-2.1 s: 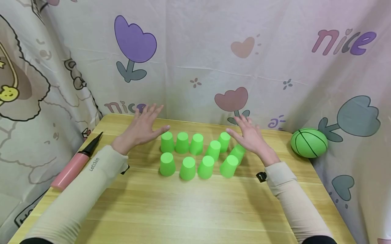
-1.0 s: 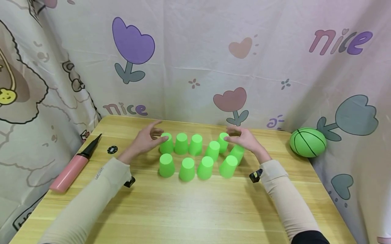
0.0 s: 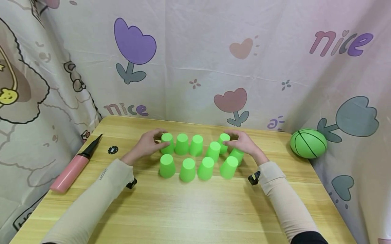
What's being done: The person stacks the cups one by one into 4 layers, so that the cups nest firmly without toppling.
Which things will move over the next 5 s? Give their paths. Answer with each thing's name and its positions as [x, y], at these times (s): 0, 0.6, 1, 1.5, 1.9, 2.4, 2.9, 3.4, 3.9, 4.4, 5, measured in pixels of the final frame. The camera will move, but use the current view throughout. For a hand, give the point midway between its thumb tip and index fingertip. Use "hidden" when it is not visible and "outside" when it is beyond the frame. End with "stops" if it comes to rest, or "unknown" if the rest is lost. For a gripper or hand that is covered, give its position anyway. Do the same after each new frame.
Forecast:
green plastic cup: [167, 143] [171, 132] [177, 123] [184, 118] [185, 121] [184, 125] stops
green plastic cup: [224, 142] [224, 142] [224, 142] [224, 142] [224, 142] [224, 142] [224, 143] [221, 134] [209, 124] [202, 124] [196, 126]
left hand: [163, 138] [168, 128] [174, 119] [181, 113] [182, 116] [182, 120] [180, 115] [171, 116] [167, 126] [165, 140] [165, 152]
right hand: [221, 138] [221, 138] [221, 138] [221, 138] [221, 139] [221, 139] [221, 138] [219, 129] [206, 118] [199, 118] [192, 121]

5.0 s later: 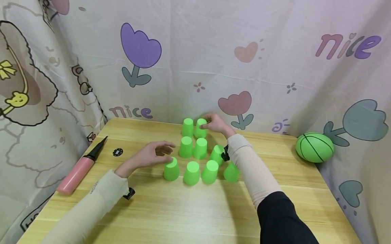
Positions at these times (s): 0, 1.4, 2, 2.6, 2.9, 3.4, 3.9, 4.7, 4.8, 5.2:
green plastic cup: [171, 169] [171, 169] [170, 165] [167, 144] [167, 136] [169, 129] [172, 127] [175, 126] stops
left hand: [169, 154] [167, 164] [166, 162] [164, 138] [165, 129] [165, 122] [168, 120] stops
right hand: [197, 123] [200, 121] [215, 121] [235, 131] [243, 136] [247, 147] [245, 153] [240, 158] stops

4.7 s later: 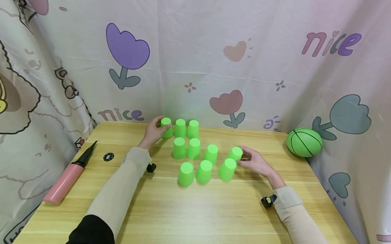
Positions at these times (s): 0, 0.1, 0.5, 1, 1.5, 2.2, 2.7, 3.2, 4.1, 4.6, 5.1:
green plastic cup: [235, 155] [235, 155] [236, 155] [236, 154] [229, 142] [213, 133] [207, 133] stops
green plastic cup: [179, 148] [179, 148] [179, 148] [179, 148] [179, 148] [179, 148] [179, 148] [179, 148] [179, 148] [178, 145] [178, 133]
left hand: [162, 121] [162, 121] [162, 121] [161, 120] [156, 119] [168, 133] [174, 140] [174, 143] [176, 144] [175, 141] [174, 128]
right hand: [233, 157] [233, 157] [233, 156] [233, 155] [227, 140] [210, 131] [203, 130] [203, 130] [214, 127] [222, 136] [228, 149]

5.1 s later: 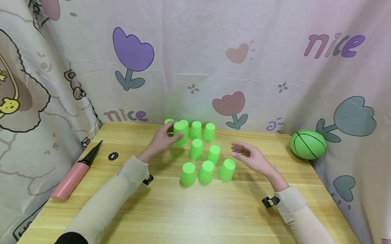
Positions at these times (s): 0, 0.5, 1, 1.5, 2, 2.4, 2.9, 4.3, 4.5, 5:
green plastic cup: [180, 134] [177, 119] [176, 114] stops
green plastic cup: [227, 170] [227, 170] [227, 170] [227, 169] [227, 170] [227, 170] [231, 159] [210, 124] [208, 122] [206, 119]
left hand: [177, 128] [174, 115] [172, 109] [172, 109] [172, 108] [171, 108] [164, 108] [178, 152] [180, 157] [183, 165]
right hand: [230, 150] [229, 160] [226, 167] [226, 167] [225, 168] [225, 167] [231, 156] [209, 119] [206, 117] [204, 113]

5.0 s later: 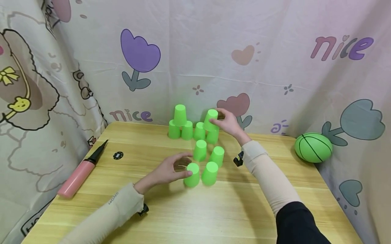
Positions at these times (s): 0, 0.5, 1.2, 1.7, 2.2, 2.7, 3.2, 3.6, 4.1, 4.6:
green plastic cup: [192, 175] [192, 175] [192, 175] [189, 169] [186, 149] [189, 132] [193, 122] [195, 118] stops
left hand: [188, 165] [189, 170] [190, 172] [187, 167] [183, 145] [186, 126] [191, 116] [193, 112] stops
right hand: [208, 114] [207, 114] [207, 114] [208, 113] [216, 115] [218, 127] [221, 140] [221, 147] [219, 151] [219, 153]

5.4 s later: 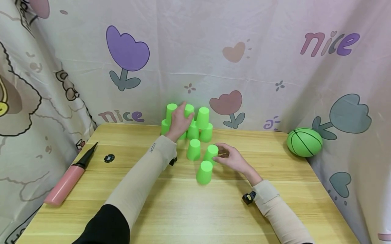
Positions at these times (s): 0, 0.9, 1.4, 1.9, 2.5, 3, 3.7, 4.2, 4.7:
green plastic cup: [211, 155] [214, 148] [214, 131] [209, 106] [201, 100] [198, 99] stops
green plastic cup: [205, 172] [205, 172] [205, 172] [205, 172] [205, 173] [205, 174] [201, 173] [196, 165] [184, 145]
left hand: [186, 106] [177, 103] [180, 134] [196, 163] [202, 173] [204, 174] [199, 172] [194, 164] [181, 142]
right hand: [210, 153] [213, 145] [213, 127] [207, 101] [199, 94] [196, 94] [196, 92] [196, 93] [203, 97]

